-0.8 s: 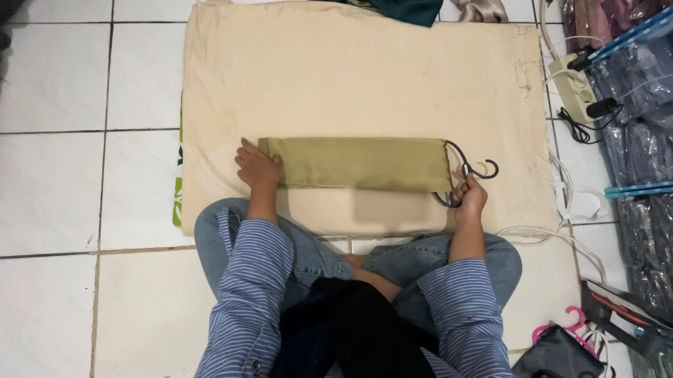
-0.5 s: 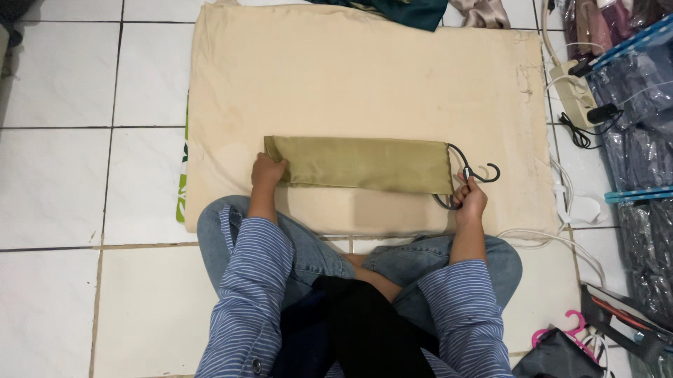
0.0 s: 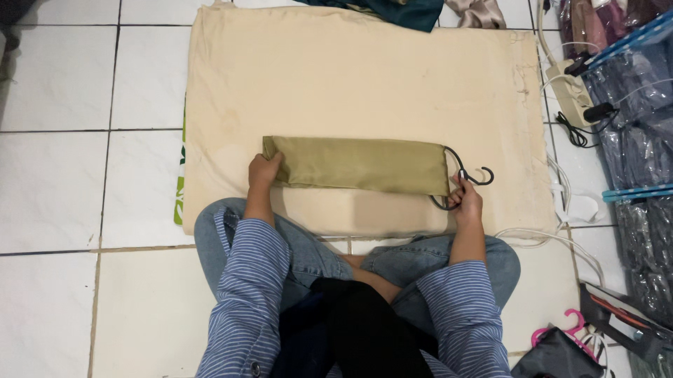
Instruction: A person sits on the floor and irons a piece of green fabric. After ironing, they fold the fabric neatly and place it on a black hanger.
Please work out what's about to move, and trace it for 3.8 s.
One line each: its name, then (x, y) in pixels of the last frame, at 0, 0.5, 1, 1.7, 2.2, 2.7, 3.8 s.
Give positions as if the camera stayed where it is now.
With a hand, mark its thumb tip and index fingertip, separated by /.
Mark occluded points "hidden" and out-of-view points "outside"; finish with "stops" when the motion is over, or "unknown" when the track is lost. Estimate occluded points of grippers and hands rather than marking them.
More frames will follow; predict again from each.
left hand: (281, 157)/(266, 158) (287, 147)/(275, 151) (284, 155)/(270, 156) (328, 168)/(308, 147) (309, 156)/(282, 138) (278, 158)/(263, 164) (273, 155)/(267, 151)
right hand: (462, 177)/(453, 176) (458, 175)/(449, 180) (469, 172)/(471, 177) (362, 184)/(369, 155) (457, 175)/(479, 157) (462, 184)/(472, 186) (468, 181)/(461, 179)

